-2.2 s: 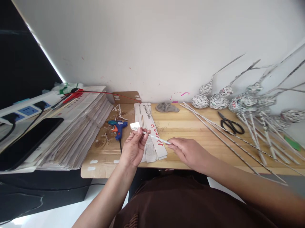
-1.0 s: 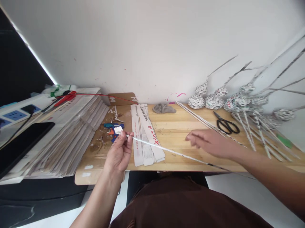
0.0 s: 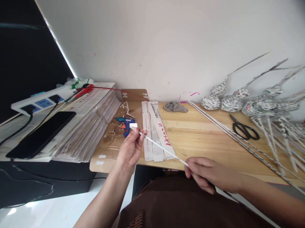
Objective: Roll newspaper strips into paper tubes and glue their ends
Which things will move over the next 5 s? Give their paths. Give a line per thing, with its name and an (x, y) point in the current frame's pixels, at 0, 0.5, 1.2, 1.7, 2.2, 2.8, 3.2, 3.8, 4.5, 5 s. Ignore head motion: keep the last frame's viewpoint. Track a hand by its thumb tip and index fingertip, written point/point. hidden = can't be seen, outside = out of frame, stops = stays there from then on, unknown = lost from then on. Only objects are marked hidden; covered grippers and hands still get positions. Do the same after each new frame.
rolled newspaper tube: (184, 163) (184, 163) (183, 164) (181, 162) (180, 160) (179, 159) (179, 162) (180, 163) (184, 165) (188, 169)
left hand: (138, 130)/(139, 130) (140, 131)/(141, 130) (143, 132)/(143, 131) (143, 134)/(143, 133) (145, 134)/(143, 135) (144, 134)/(144, 135) (144, 135)/(144, 135) (146, 135)/(147, 137) (150, 137)/(149, 137) (151, 138)/(150, 138)
right hand: (188, 163)/(191, 176) (188, 162)/(193, 177) (184, 160)/(188, 174) (182, 161)/(186, 174) (181, 162)/(184, 170) (178, 163)/(182, 166) (180, 159)/(184, 172) (178, 158)/(182, 172) (176, 156)/(181, 169) (169, 152)/(173, 164)

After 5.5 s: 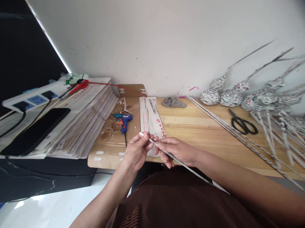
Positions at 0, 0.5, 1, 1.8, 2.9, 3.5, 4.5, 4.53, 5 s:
rolled newspaper tube: (181, 163) (175, 156) (178, 156) (174, 154) (174, 157) (177, 152) (181, 150) (180, 150) (174, 147)
left hand: (149, 135)/(148, 134) (141, 130)/(142, 130) (143, 131)/(143, 130) (141, 129)/(144, 129) (136, 128)/(141, 129) (140, 121)/(145, 123) (141, 121)/(145, 122) (140, 121)/(144, 121) (141, 124)/(144, 124)
right hand: (157, 142)/(156, 153) (162, 148)/(164, 155) (165, 146)/(166, 159) (165, 147)/(168, 159) (162, 141)/(160, 155) (245, 88)/(257, 88) (169, 150)/(168, 147) (168, 148)/(168, 147) (160, 141)/(164, 143)

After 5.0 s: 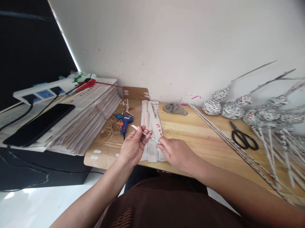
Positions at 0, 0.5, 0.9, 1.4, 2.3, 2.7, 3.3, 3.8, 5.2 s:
rolled newspaper tube: (172, 155) (169, 156) (170, 163) (170, 164) (170, 165) (169, 165) (166, 162) (168, 165) (162, 164)
left hand: (141, 127)/(144, 128) (139, 130)/(142, 130) (139, 131)/(142, 131) (142, 134)/(144, 131) (140, 135)/(142, 131) (141, 135)/(142, 131) (139, 135)/(141, 131) (139, 135)/(140, 131) (137, 136)/(138, 132)
right hand: (158, 147)/(162, 149) (155, 150)/(159, 156) (152, 146)/(154, 157) (153, 146)/(156, 159) (152, 144)/(154, 157) (151, 146)/(154, 158) (149, 148)/(152, 156) (149, 145)/(152, 157) (145, 148)/(145, 163)

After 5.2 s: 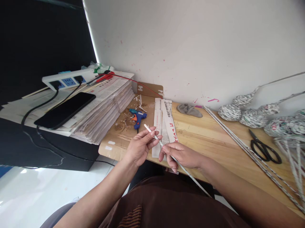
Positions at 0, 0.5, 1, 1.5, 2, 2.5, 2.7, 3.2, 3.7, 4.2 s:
rolled newspaper tube: (180, 165) (178, 164) (181, 166) (181, 166) (181, 166) (173, 163) (165, 164) (155, 161) (155, 157) (156, 157)
blue hot glue gun: (139, 115) (139, 115) (139, 115) (139, 115) (139, 115) (139, 115) (138, 115) (142, 107) (155, 113) (154, 123)
left hand: (154, 133)/(154, 129) (155, 134)/(155, 129) (160, 136)/(160, 130) (161, 136)/(160, 130) (159, 135)/(159, 130) (145, 135)/(143, 134) (136, 136)/(136, 135) (125, 135)/(126, 133) (127, 127)/(127, 125) (129, 126)/(128, 125)
right hand: (163, 146)/(161, 161) (165, 135)/(162, 136) (155, 132)/(154, 132) (155, 132)/(155, 133) (155, 132)/(154, 133) (149, 123)/(151, 130) (134, 120)/(143, 127) (138, 117)/(140, 118) (153, 123)/(148, 127) (149, 136)/(149, 135)

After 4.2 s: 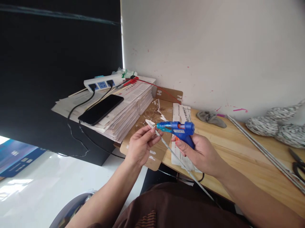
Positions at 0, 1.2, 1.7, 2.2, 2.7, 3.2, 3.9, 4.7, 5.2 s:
rolled newspaper tube: (182, 165) (182, 164) (181, 164) (179, 165) (180, 166) (189, 169) (226, 178) (234, 179) (246, 189)
blue hot glue gun: (180, 130) (179, 134) (180, 128) (180, 117) (158, 119) (161, 121) stops
left hand: (155, 130)/(154, 128) (154, 131)/(152, 129) (154, 132)/(152, 130) (150, 132)/(148, 130) (149, 136)/(146, 134) (158, 136)/(155, 134) (184, 142)/(180, 140) (194, 145)/(190, 143) (200, 151)/(195, 149)
right hand: (177, 142)/(174, 140) (175, 145)/(173, 144) (175, 139)/(174, 137) (178, 122)/(173, 128) (160, 116)/(154, 121) (166, 147)/(165, 144) (200, 156)/(195, 164) (209, 162)/(202, 171) (219, 165)/(219, 178)

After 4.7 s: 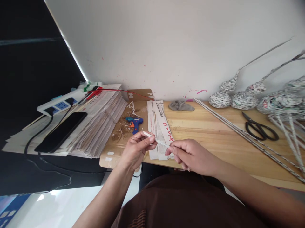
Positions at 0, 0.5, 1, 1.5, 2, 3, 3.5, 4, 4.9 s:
rolled newspaper tube: (183, 156) (194, 161) (195, 160) (199, 164) (231, 164) (246, 124) stops
left hand: (154, 138)/(153, 136) (162, 141)/(160, 140) (164, 138)/(161, 140) (164, 144)/(164, 134) (161, 135)/(161, 135) (151, 133)/(150, 136) (125, 140)/(120, 143) (162, 152)/(165, 140) (164, 143)/(167, 142)
right hand: (170, 147)/(169, 157) (179, 147)/(180, 159) (177, 150)/(175, 157) (184, 150)/(184, 162) (194, 152)/(190, 156) (185, 124)/(182, 125) (164, 151)/(160, 142) (176, 157)/(169, 138) (172, 140)/(168, 142)

